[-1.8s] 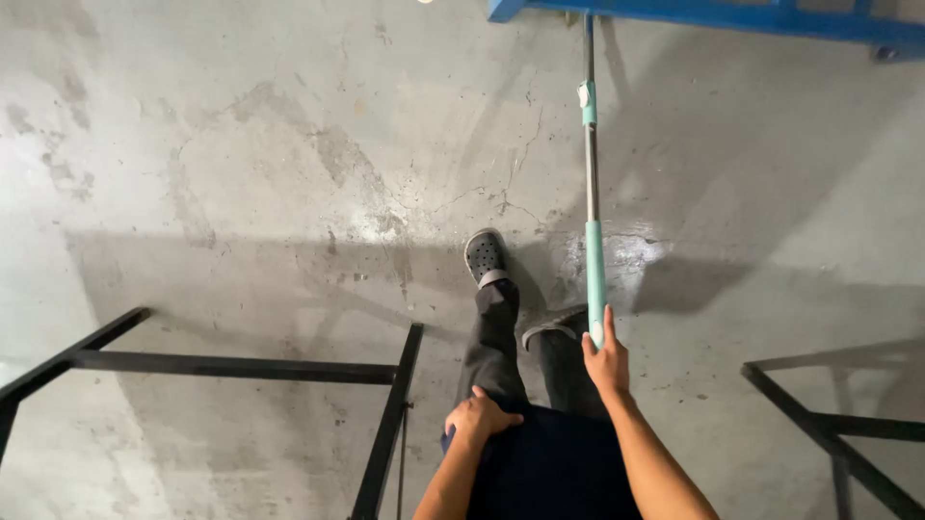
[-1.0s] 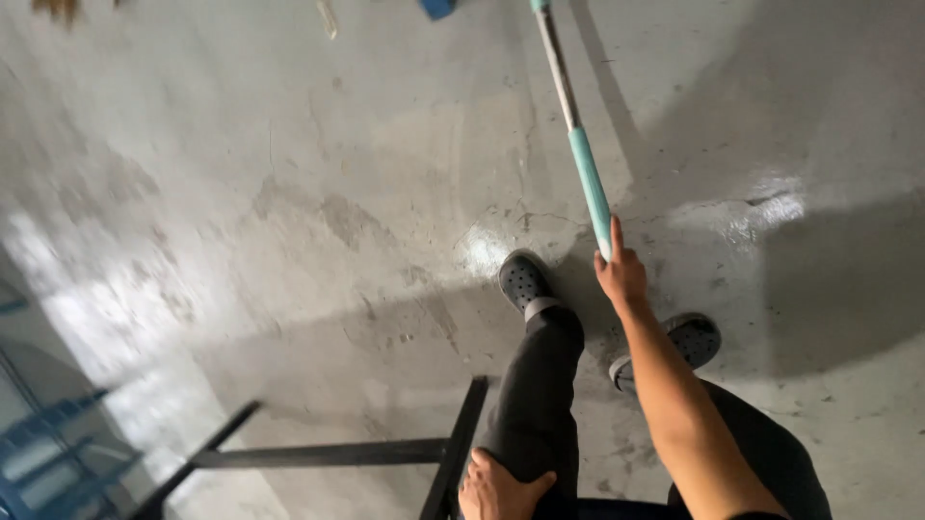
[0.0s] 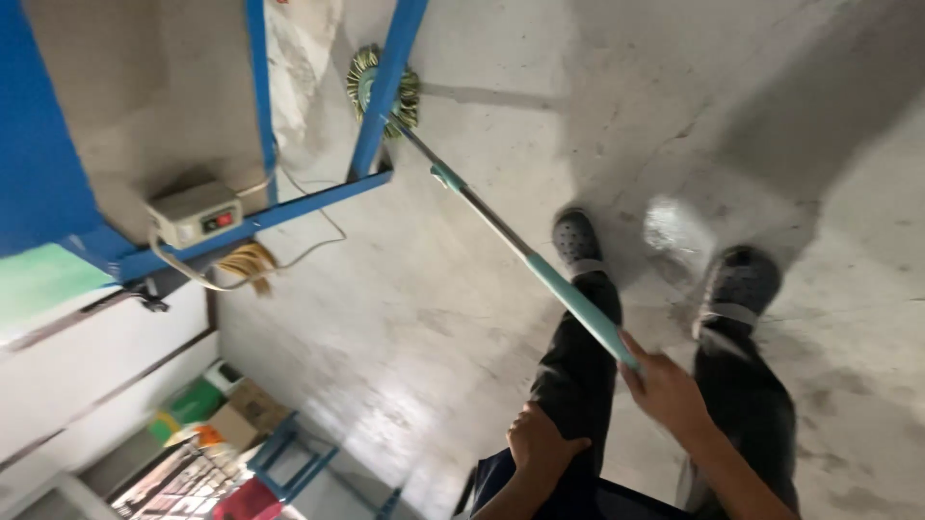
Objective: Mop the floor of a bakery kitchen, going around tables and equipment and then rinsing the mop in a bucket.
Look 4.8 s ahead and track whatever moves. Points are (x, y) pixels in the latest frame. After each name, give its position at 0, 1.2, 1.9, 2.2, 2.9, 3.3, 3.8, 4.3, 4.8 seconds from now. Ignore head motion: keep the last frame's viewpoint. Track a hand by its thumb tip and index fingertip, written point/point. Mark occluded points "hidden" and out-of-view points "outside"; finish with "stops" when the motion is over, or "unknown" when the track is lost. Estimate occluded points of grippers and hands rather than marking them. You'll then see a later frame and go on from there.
mint green spin mop: (488, 217) hidden (539, 153) (612, 242) (640, 259) (531, 80) (783, 242) outside (796, 58)
left hand: (586, 450)/(523, 417) (561, 404)/(506, 379) (553, 398)/(500, 381) (553, 395)/(504, 375) (516, 394)/(499, 395) (519, 429)/(515, 433) (540, 483)/(534, 474) (502, 469)/(506, 434) (507, 430)/(523, 408)

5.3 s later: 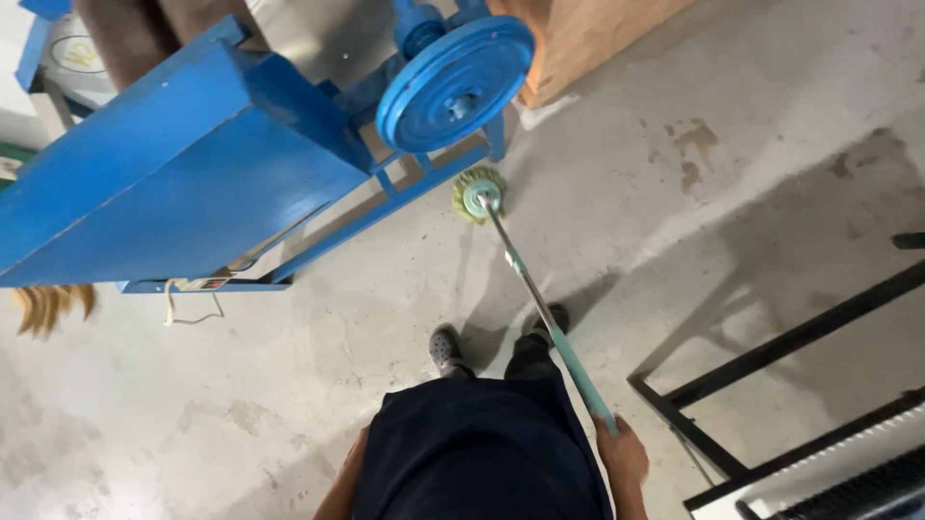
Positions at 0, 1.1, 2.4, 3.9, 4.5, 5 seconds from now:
mint green spin mop: (532, 289) (601, 204) (568, 97) (594, 100) (415, 308) (300, 349)
left hand: (378, 422)/(393, 418) (445, 316)/(461, 316) (536, 307)/(545, 308) (687, 324)/(690, 322) (490, 320)/(515, 298) (362, 337)/(375, 318)
right hand: (595, 413)/(616, 416) (706, 320)/(713, 320) (687, 140)/(713, 157) (674, 42)/(677, 36) (454, 254)/(463, 249) (362, 337)/(353, 329)

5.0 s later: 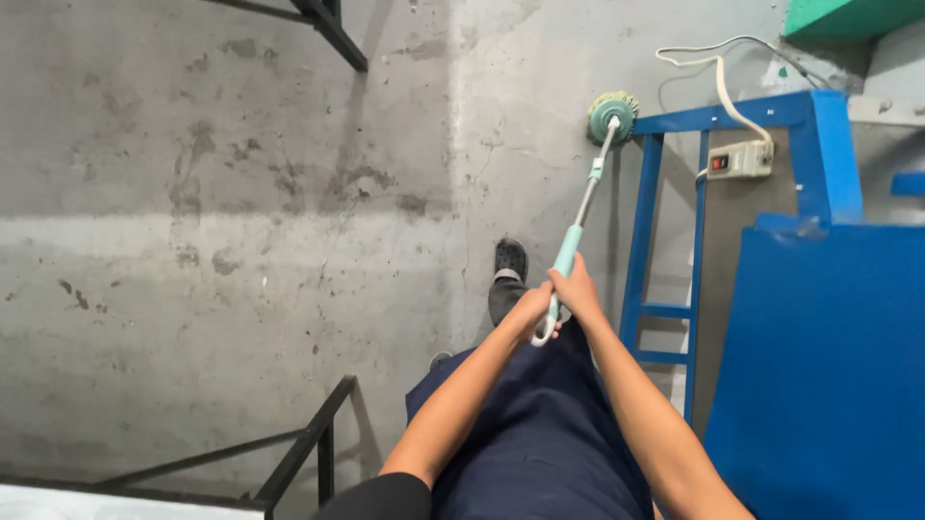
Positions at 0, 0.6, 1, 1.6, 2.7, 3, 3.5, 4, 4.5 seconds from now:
mint green spin mop: (585, 202) (489, 146) (429, 189) (564, 269) (482, 340) (537, 348) (531, 377) (371, 369) (425, 414)
left hand: (556, 282)/(564, 305) (472, 267)/(468, 272) (518, 295)/(526, 296) (540, 374)/(533, 377) (568, 476)/(572, 478) (576, 505)/(575, 504) (480, 490)/(472, 491) outside outside
right hand: (553, 269)/(566, 262) (466, 214)/(494, 193) (462, 254)/(467, 219) (544, 308)/(566, 300) (511, 392)/(511, 363) (545, 407)/(552, 381) (500, 399)/(527, 393) (380, 415)/(398, 387) (453, 463)/(460, 427)

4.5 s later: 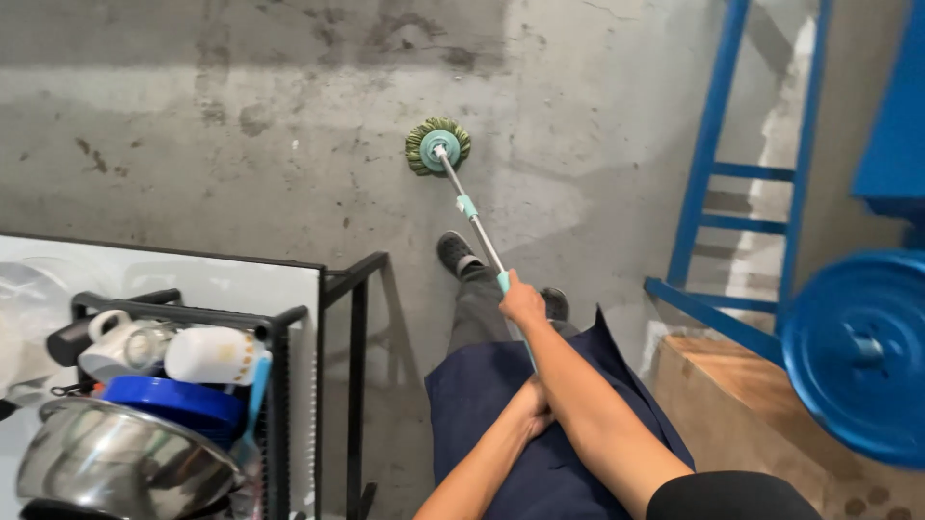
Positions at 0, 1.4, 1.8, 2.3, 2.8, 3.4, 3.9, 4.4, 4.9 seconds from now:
mint green spin mop: (483, 238) (429, 331) (490, 355) (616, 396) (471, 379) (467, 420) (600, 454) (542, 448) (415, 477)
left hand: (566, 370)/(572, 367) (462, 491)/(459, 487) outside/(561, 509) outside outside/(419, 516) outside outside outside outside
right hand: (508, 303)/(515, 270) (435, 381)/(455, 351) (509, 406)/(519, 383) (586, 431)/(607, 416) (445, 414)/(476, 399) (483, 451)/(497, 427) (586, 493)/(601, 479) (506, 456)/(513, 455) (423, 510)/(443, 480)

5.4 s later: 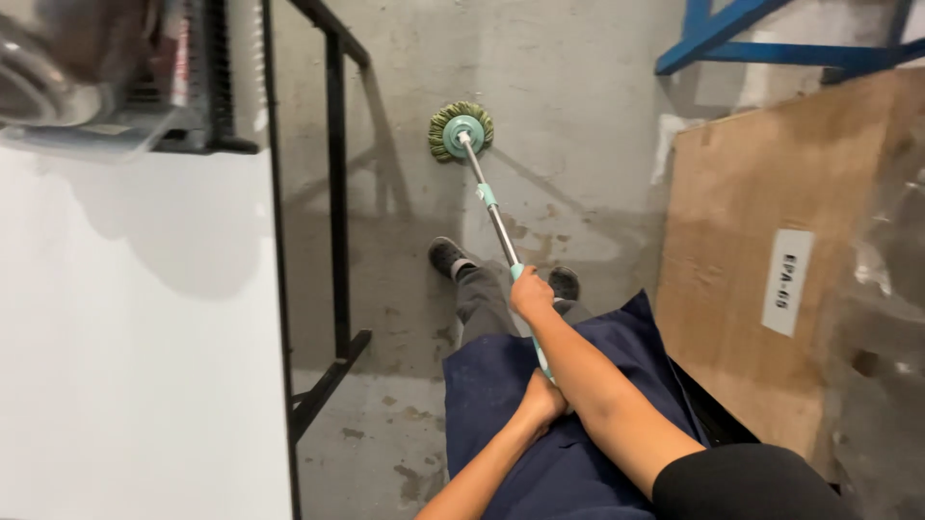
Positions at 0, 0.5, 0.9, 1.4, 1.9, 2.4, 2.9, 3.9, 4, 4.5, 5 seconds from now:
mint green spin mop: (502, 231) (637, 269) (561, 255) (410, 179) (403, 243) (556, 265) (621, 305) (442, 336) (463, 338) (603, 327) (557, 357)
left hand: (576, 385)/(575, 379) (622, 424)/(592, 393) (504, 380)/(488, 362) (395, 323)/(376, 318) (480, 344)/(486, 338) (628, 405)/(631, 405) (591, 433)/(581, 432) (527, 456)/(530, 451) (564, 457)/(571, 452) (669, 479)/(660, 480) (510, 470)/(501, 459)
right hand: (519, 289)/(537, 266) (608, 315)/(627, 310) (521, 290)/(526, 297) (404, 234)/(415, 235) (430, 282)/(444, 263) (565, 315)/(575, 292) (591, 333)/(605, 328) (473, 378)/(476, 352) (500, 382)/(501, 359) (615, 380)/(616, 358) (530, 372)/(529, 374)

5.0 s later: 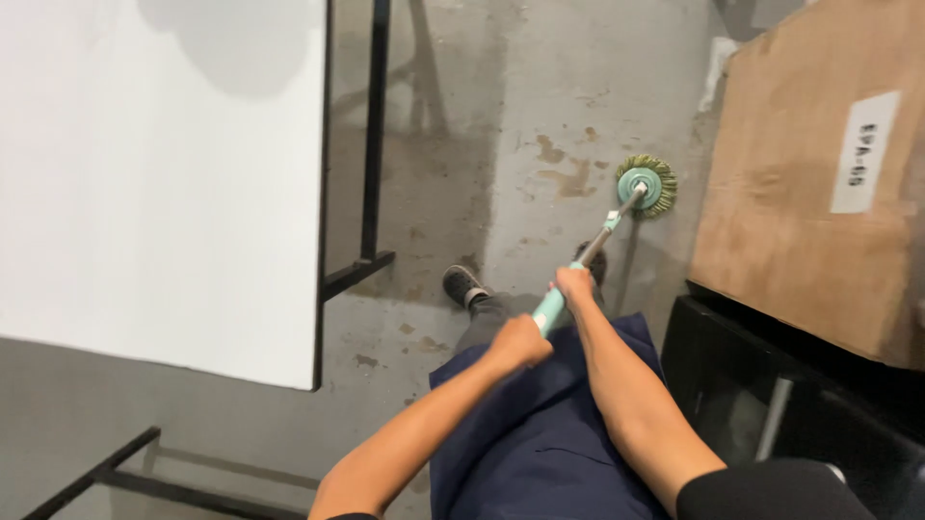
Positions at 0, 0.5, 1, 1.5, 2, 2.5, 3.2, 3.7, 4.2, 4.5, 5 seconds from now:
mint green spin mop: (596, 244) (437, 244) (500, 292) (651, 311) (536, 300) (426, 312) (602, 339) (599, 375) (450, 340) (428, 375) (571, 409)
left hand: (541, 347)/(531, 340) (464, 375)/(468, 378) (583, 414)/(588, 411) (651, 467)/(636, 457) (480, 414)/(463, 398) (482, 445)/(487, 443) (662, 512)/(640, 495) (539, 498)/(519, 469) (439, 484)/(426, 474) outside/(487, 517) outside
right hand: (563, 271)/(561, 276) (448, 300)/(463, 276) (524, 329)/(530, 317) (628, 358)/(637, 345) (501, 330)/(524, 328) (445, 363)/(459, 336) (603, 397)/(611, 377) (560, 400)/(565, 397) (444, 379)/(465, 362) (451, 415)/(461, 396) (577, 448)/(586, 433)

